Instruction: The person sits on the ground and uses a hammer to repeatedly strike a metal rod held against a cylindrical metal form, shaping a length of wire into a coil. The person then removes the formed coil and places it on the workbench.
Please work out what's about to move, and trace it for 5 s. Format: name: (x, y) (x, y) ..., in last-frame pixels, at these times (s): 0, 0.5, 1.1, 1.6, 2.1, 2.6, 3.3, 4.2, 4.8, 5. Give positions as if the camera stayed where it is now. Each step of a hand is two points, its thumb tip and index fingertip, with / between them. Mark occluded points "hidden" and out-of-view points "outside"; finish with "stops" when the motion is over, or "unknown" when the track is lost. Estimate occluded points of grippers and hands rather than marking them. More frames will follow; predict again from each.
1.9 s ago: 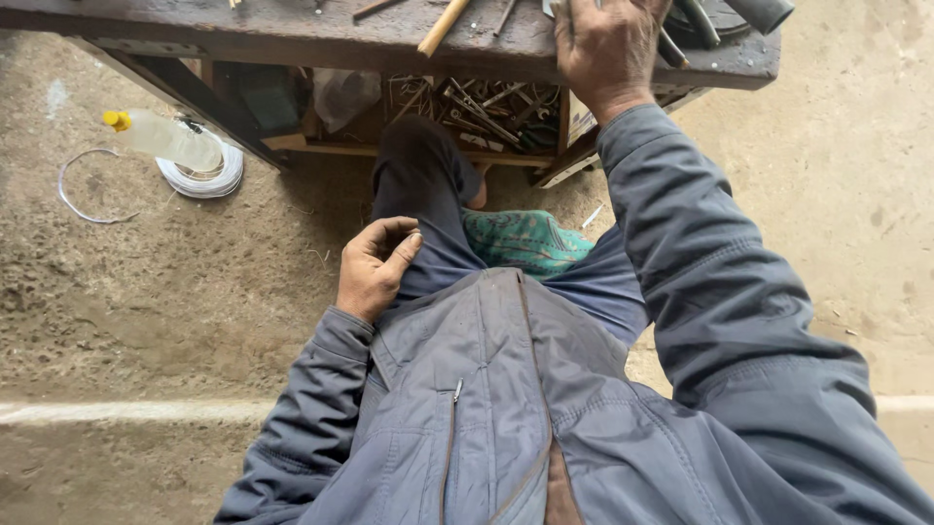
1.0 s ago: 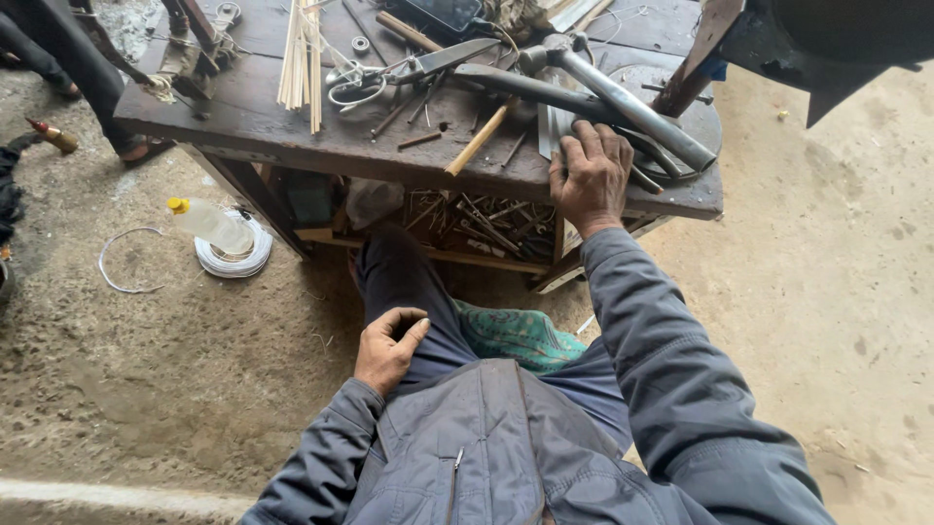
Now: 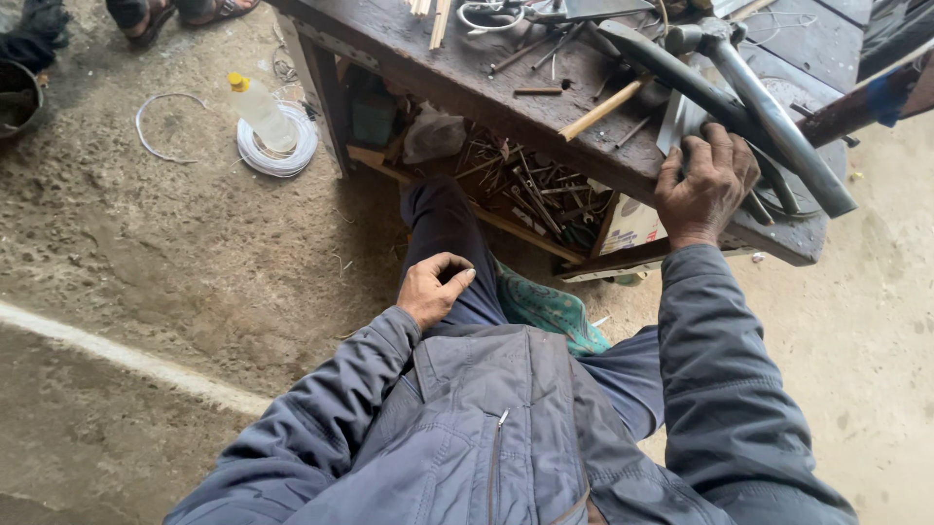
left hand: (472, 273)/(470, 269) (465, 272)/(463, 268) (464, 276)/(463, 272) (468, 279)/(469, 275) (475, 281)/(474, 275) (475, 280)/(471, 276) (477, 273)/(474, 266) (529, 221)/(528, 211) (593, 169)/(589, 134) (601, 159)/(595, 110)
right hand: (675, 149)/(683, 141) (668, 150)/(675, 144) (667, 157)/(675, 150) (671, 159)/(676, 150) (680, 164)/(686, 152) (688, 170)/(694, 161) (675, 158)/(696, 147) (766, 174)/(792, 165) (784, 149)/(820, 129) (782, 142)/(815, 132)

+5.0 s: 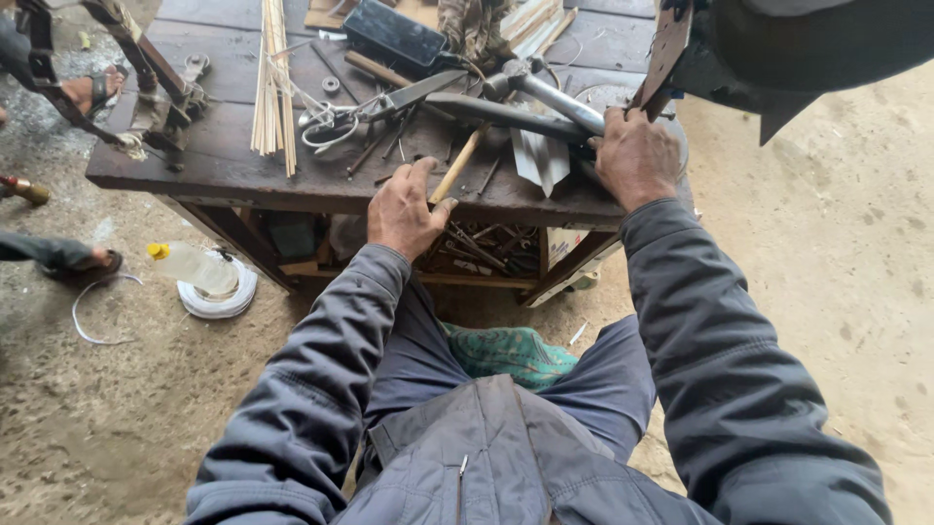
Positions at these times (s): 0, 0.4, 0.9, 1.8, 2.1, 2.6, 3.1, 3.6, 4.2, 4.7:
ball-peen hammer with metal handle: (569, 105) (586, 92) (601, 291) (686, 383) (829, 392) hidden hidden outside hidden outside
long dark metal bar: (514, 117) (532, 122) (525, 124) (533, 116) (606, 325) (712, 257) (691, 223) (674, 221) (689, 172) (651, 182)
left hand: (457, 201)/(435, 166) (488, 142)/(472, 108) (464, 115)/(472, 96) (613, 141)/(619, 122) outside (885, 517)/(902, 461) (820, 397)/(824, 345) (790, 388)/(795, 346) (825, 346)/(840, 293) (861, 378)/(880, 340)
right hand: (588, 135)/(610, 118) (603, 192)/(623, 167) (570, 325)/(574, 313) (606, 377)/(606, 375) (681, 351)/(686, 351) outside outside outside outside outside

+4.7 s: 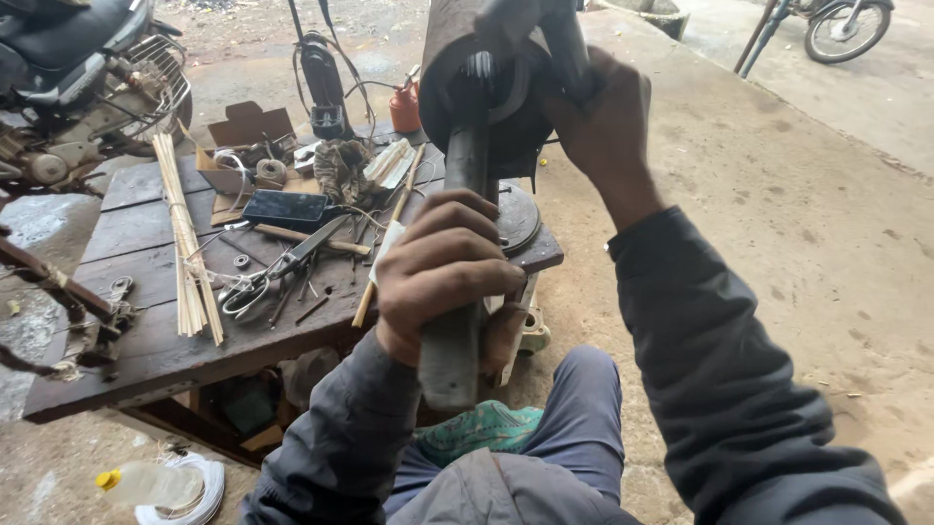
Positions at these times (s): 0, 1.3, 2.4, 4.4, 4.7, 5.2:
ball-peen hammer with metal handle: (562, 51) (555, 83) (603, 92) (616, 102) (631, 59) (669, 85)
long dark metal bar: (458, 241) (481, 243) (512, 240) (518, 223) (489, 222) (471, 253)
left hand: (527, 300)/(518, 276) (559, 314)/(532, 268) (586, 295)/(563, 269) (579, 275)/(563, 262) (559, 269)/(549, 258) (550, 357)/(534, 311)
right hand: (545, 91)/(560, 79) (532, 101)/(558, 53) (601, 100)/(609, 78) (607, 59)/(635, 93) (654, 51)/(661, 40) (617, 74)/(630, 77)

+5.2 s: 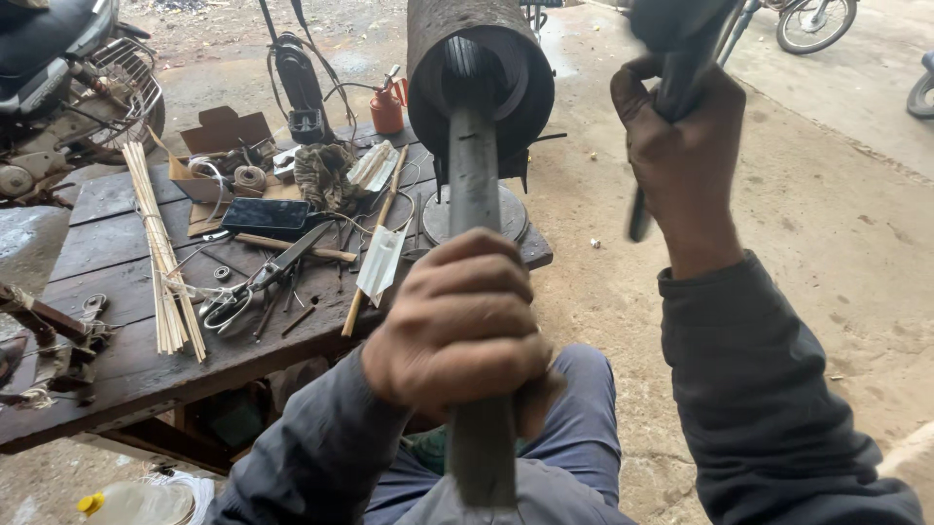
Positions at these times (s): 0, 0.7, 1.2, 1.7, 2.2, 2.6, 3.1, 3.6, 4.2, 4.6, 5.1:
ball-peen hammer with metal handle: (676, 88) (649, 78) (631, 89) (548, 89) (573, 44) outside outside (641, 57) (545, 47) (576, 9) (645, 132)
long dark metal bar: (476, 284) (536, 230) (413, 280) (451, 300) (527, 281) (498, 215) (540, 221) (534, 270) (519, 287) (528, 237) (497, 230)
left hand: (568, 398)/(548, 347) (597, 290)/(569, 275) (485, 490)/(474, 463) (527, 493)/(514, 465) (595, 420)/(564, 396) (571, 294)/(542, 275) (606, 323)/(588, 301) (634, 411)/(594, 383) (593, 420)/(583, 421) (604, 319)/(570, 322) (572, 291)/(533, 276)
right hand: (619, 77)/(634, 79) (630, 42)/(631, 53) (564, 108)/(595, 103) (531, 79)/(538, 47) (548, 61)/(579, 22) outside (691, 19)/(706, 17) (573, 96)/(603, 68) (530, 57)/(538, 37) (557, 39)/(587, 1) (618, 110)/(620, 105)

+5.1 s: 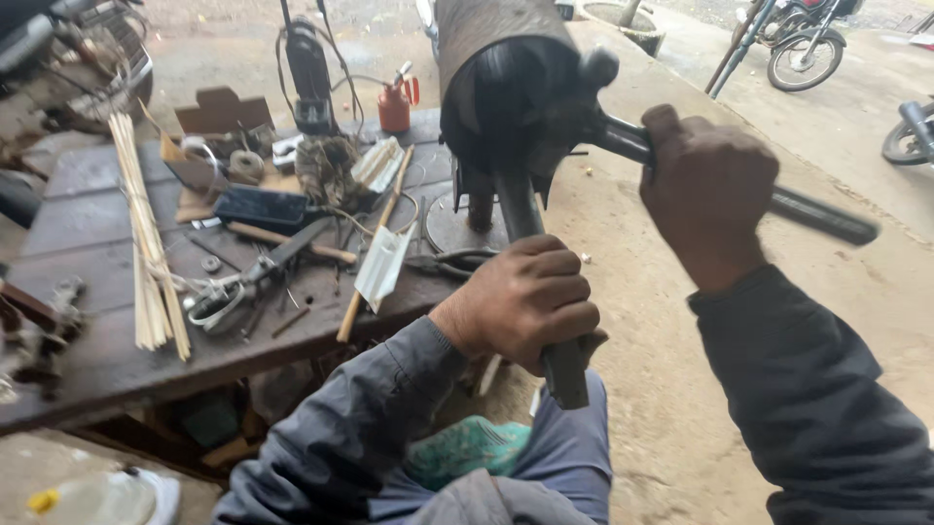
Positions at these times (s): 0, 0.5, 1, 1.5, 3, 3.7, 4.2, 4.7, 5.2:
ball-peen hammer with metal handle: (686, 168) (616, 113) (586, 56) hidden (759, 110) (829, 17) (668, 107) (835, 30) (758, 29)
long dark metal bar: (534, 262) (585, 333) (561, 311) (537, 240) (535, 225) (566, 245) (435, 196) (440, 209) (510, 240)
left hand: (612, 336)/(573, 317) (647, 487)/(637, 473) (632, 462)/(590, 457) (614, 334)/(580, 314) (605, 308)/(586, 280) (659, 345)/(625, 318) (487, 204)/(481, 190) (517, 243)/(502, 211) (574, 332)/(556, 301)
right hand: (659, 143)/(663, 137) (561, 129)/(595, 95) (568, 78)/(580, 29) unknown

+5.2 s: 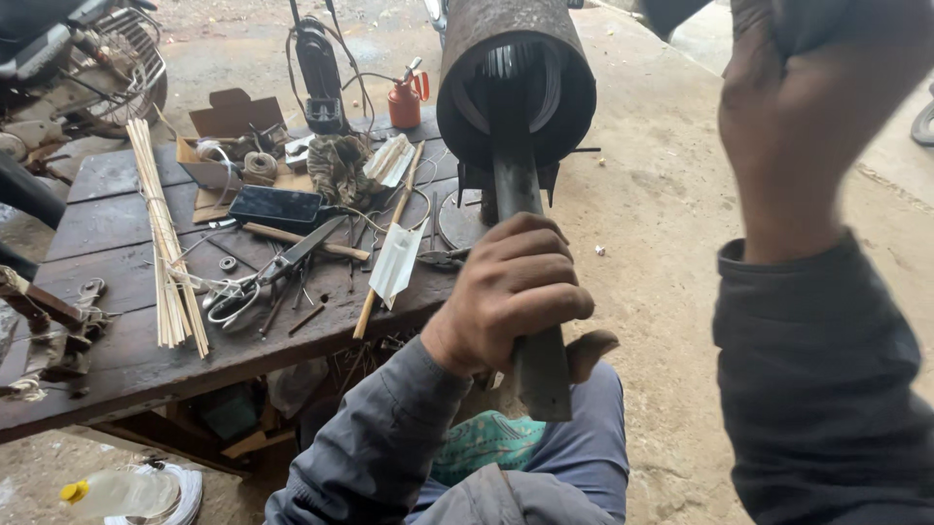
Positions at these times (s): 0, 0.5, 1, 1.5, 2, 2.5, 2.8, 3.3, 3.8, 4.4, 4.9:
ball-peen hammer with metal handle: (788, 17) (717, 63) (616, 180) (568, 56) (632, 64) (639, 57) (617, 64) (537, 86) (613, 73) (617, 100) (799, 89)
long dark metal bar: (525, 248) (526, 267) (495, 285) (522, 316) (528, 318) (511, 351) (496, 372) (555, 336) (547, 346) (586, 305) (567, 246)
cylindrical motor housing on swivel stand: (514, 82) (514, 82) (514, 82) (514, 82) (514, 82) (527, 82) (519, 76) (524, 96) (554, 99) stops
left hand: (593, 342)/(575, 310) (599, 356)/(579, 331) (542, 372)/(542, 331) (610, 455)/(570, 449) (632, 468)/(604, 456) outside/(581, 502) outside (653, 489)/(641, 484) (663, 509)/(612, 491) (672, 475)/(638, 466) (641, 368)/(616, 346)
right hand: (773, 22)/(771, 43) (681, 84)/(717, 115) (602, 142)/(616, 143) (555, 79)/(581, 62) (574, 85)/(604, 80) (594, 89)/(619, 88) (596, 66)/(628, 72) (590, 51)/(589, 40) (629, 68)/(646, 57) (604, 117)/(622, 132) (756, 57)/(767, 93)

